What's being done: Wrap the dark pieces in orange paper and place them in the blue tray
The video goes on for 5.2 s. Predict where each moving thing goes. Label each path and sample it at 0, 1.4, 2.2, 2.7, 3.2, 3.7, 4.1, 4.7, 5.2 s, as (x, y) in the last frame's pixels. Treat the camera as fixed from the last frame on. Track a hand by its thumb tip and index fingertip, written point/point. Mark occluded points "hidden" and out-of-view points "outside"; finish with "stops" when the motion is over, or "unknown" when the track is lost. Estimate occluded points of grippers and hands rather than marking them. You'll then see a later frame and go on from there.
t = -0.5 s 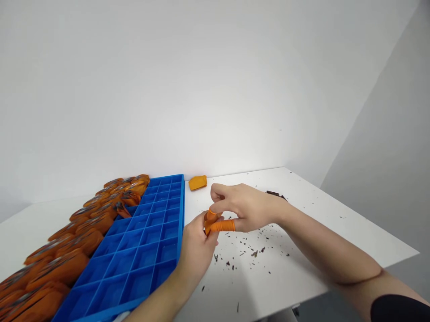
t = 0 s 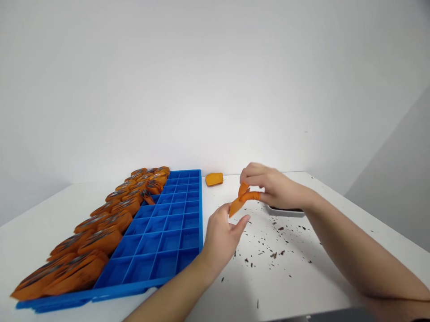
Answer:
orange paper pouch: (236, 206) (150, 190) (147, 191) (148, 190) (149, 194) hidden hidden hidden hidden
orange paper pouch: (214, 178) (214, 178) (214, 178) (214, 178) (214, 178) (214, 178) (212, 179) (213, 176) (233, 192)
left hand: (248, 214)/(240, 207) (253, 255)/(245, 234) (252, 255)/(243, 235) unknown
right hand: (244, 194)/(242, 198) (154, 188)/(154, 190) (152, 191)/(150, 192) (153, 194)/(151, 193) (156, 194)/(154, 194) (187, 171)/(186, 170) (215, 187)/(213, 179) (217, 178)/(218, 177) (238, 185)/(244, 188)

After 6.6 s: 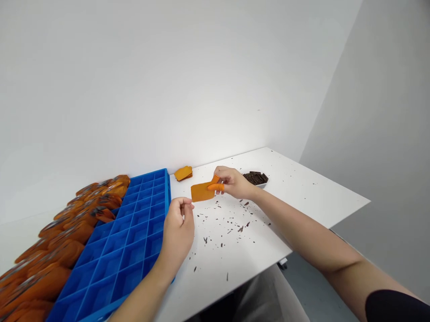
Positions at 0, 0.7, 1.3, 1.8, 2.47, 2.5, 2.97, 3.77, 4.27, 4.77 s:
orange paper pouch: (203, 191) (193, 201) (192, 204) (192, 201) (195, 204) (195, 204) (195, 205) (203, 206) (209, 210) (208, 208)
dark square piece: hidden hidden hidden hidden hidden hidden hidden hidden (252, 174) (251, 164)
left hand: (190, 202)/(189, 202) (202, 203)/(196, 223) (185, 200)/(176, 198) (189, 203)/(200, 216) (198, 202)/(201, 200) (198, 202)/(203, 202) (203, 205)/(208, 200) (197, 211)/(200, 223) (204, 216)/(205, 225) (207, 212)/(202, 221)
right hand: (209, 190)/(215, 189) (204, 200)/(214, 199) (202, 203)/(216, 201) (203, 198)/(214, 199) (207, 196)/(212, 199) (207, 196)/(212, 199) (220, 173)/(218, 166) (251, 174)/(258, 169) (251, 176)/(257, 169) (251, 165)/(253, 161)

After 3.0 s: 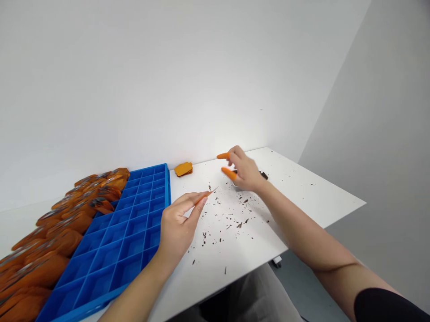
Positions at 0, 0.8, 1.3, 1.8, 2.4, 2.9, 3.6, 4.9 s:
orange paper pouch: (200, 196) (205, 204) (209, 206) (208, 204) (206, 204) (195, 199) (200, 204) (194, 208)
dark square piece: hidden hidden (253, 172) (252, 162) (253, 158) (248, 168) (245, 164) (189, 199)
left hand: (205, 199)/(210, 194) (199, 204)/(202, 216) (206, 210)/(207, 219) (209, 206)/(204, 215) (211, 207)/(205, 212) (205, 197)/(193, 202) (212, 203)/(199, 204) (209, 200)/(193, 196)
right hand: (222, 168)/(221, 162) (251, 172)/(259, 167) (251, 174)/(258, 167) (253, 162)/(254, 159) (253, 159)/(256, 156) (249, 170)/(251, 165) (247, 163)/(249, 162) (201, 196)/(205, 194)

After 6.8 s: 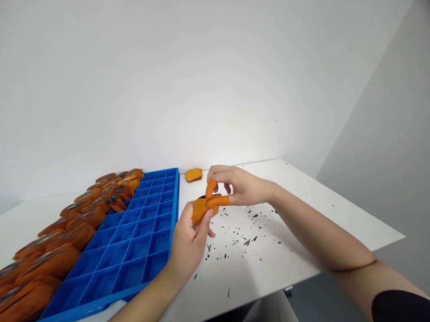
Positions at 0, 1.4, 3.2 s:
orange paper pouch: (204, 209) (127, 183) (114, 198)
left hand: (210, 209)/(208, 206) (232, 252)/(227, 229) unknown
right hand: (211, 206)/(210, 199) (126, 179)/(139, 178) (116, 197)/(118, 195)

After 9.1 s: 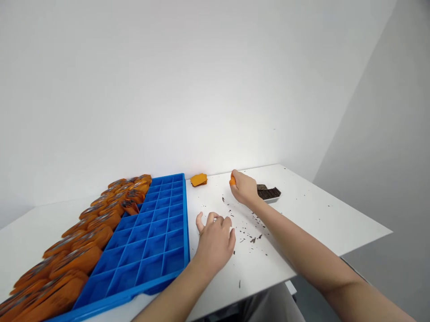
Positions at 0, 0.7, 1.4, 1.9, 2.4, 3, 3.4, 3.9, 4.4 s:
left hand: (230, 228)/(231, 230) (234, 229)/(234, 228) (233, 233)/(237, 235) (235, 233)/(238, 235) (231, 224)/(234, 224) (260, 268)/(253, 248) (257, 261)/(251, 247) (251, 250)/(250, 248) (252, 251)/(257, 254)
right hand: (234, 179)/(232, 179) (248, 170)/(245, 170) (286, 165)/(283, 165) (262, 179)/(263, 180) (264, 171)/(261, 176) (261, 172)/(261, 176) (257, 172)/(257, 177) (258, 173)/(257, 177) (253, 175)/(254, 180)

